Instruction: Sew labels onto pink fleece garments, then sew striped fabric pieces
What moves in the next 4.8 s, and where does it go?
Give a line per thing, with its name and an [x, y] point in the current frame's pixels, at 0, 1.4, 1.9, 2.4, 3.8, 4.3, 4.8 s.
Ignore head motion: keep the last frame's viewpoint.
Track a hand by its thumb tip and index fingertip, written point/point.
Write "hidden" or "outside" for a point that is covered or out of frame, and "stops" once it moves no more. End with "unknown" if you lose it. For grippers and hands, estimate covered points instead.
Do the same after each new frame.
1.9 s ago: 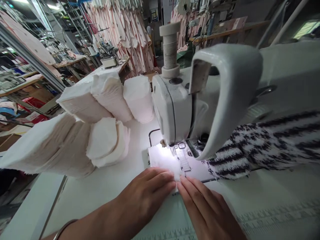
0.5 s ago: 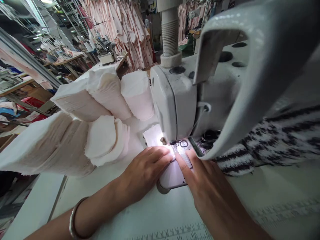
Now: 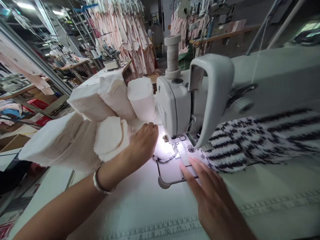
striped fleece piece with white lining: [163, 148] hidden outside [182, 230] [72, 200] stops
striped fleece piece with white lining: hidden hidden hidden hidden hidden [227, 147] [196, 204]
thin white padding piece: [109, 136] [109, 136] [109, 136] [109, 136] [98, 125] hidden hidden

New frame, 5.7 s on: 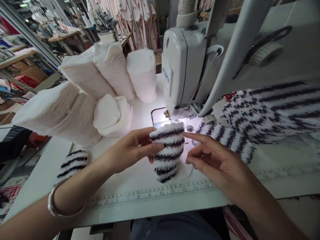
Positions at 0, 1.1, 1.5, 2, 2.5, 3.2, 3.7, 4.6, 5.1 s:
striped fleece piece with white lining: [167, 151] [167, 166] [168, 165] [165, 164] [167, 166] [170, 150] [171, 148] [170, 142] [168, 136]
left hand: [166, 146]/[169, 147] [160, 154]/[158, 151] [163, 144]/[157, 145] [163, 141]/[156, 145] [159, 140]/[154, 136] [167, 147]/[173, 144] [167, 140]/[177, 131] [169, 158]/[175, 156] [165, 146]/[171, 146]
right hand: [190, 156]/[184, 136] [182, 173]/[174, 158] [187, 170]/[176, 155] [190, 170]/[176, 153] [187, 171]/[179, 153] [187, 146]/[173, 134] [194, 148]/[173, 136] [188, 183]/[173, 162] [179, 168]/[167, 153]

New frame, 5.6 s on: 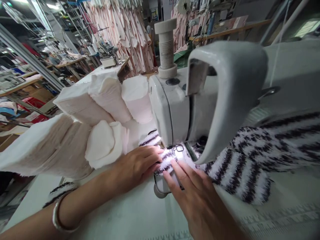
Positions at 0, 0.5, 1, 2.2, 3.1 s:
striped fleece piece with white lining: [161, 153] [164, 162] [163, 163] [172, 171] [168, 167]
left hand: [160, 165]/[164, 162] [159, 168]/[165, 165] [157, 169]/[166, 165] [171, 176]/[173, 168] [172, 193]/[180, 191]
right hand: [177, 189]/[164, 173] [198, 179]/[174, 167] [190, 185]/[171, 168] [215, 184]/[182, 165] [205, 208]/[181, 184]

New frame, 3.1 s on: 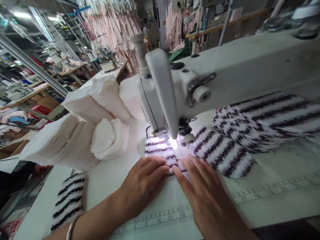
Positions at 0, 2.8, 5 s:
striped fleece piece with white lining: [161, 153] outside hidden
left hand: [165, 175]/[172, 172] outside/[151, 220] unknown
right hand: [192, 183]/[173, 167] [161, 213]/[159, 233] unknown

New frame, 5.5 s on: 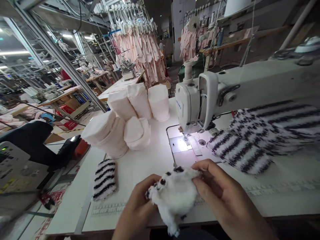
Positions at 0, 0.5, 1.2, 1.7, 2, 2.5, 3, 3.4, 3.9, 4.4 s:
striped fleece piece with white lining: [174, 197] [167, 204] [176, 165] [181, 151] [184, 147] [185, 142] [184, 143] stops
left hand: [160, 189]/[162, 176] [167, 171]/[165, 180] [187, 148]/[186, 147] [184, 152]/[191, 148] [185, 145]/[187, 146] [181, 135]/[180, 144] [179, 138]/[179, 146] [180, 140]/[182, 144] [179, 145]/[186, 147] [182, 146]/[184, 148]
right hand: [192, 176]/[189, 176] [182, 183]/[185, 174] [199, 166]/[193, 161] unknown

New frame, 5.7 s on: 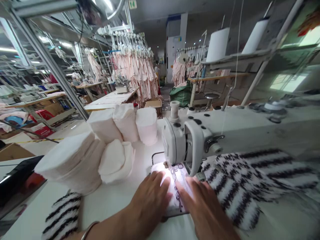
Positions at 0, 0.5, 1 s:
striped fleece piece with white lining: [171, 188] [161, 186] [154, 224]
left hand: [169, 191]/[173, 184] [162, 201]/[170, 197] outside
right hand: [193, 198]/[176, 183] [199, 215]/[183, 198] outside

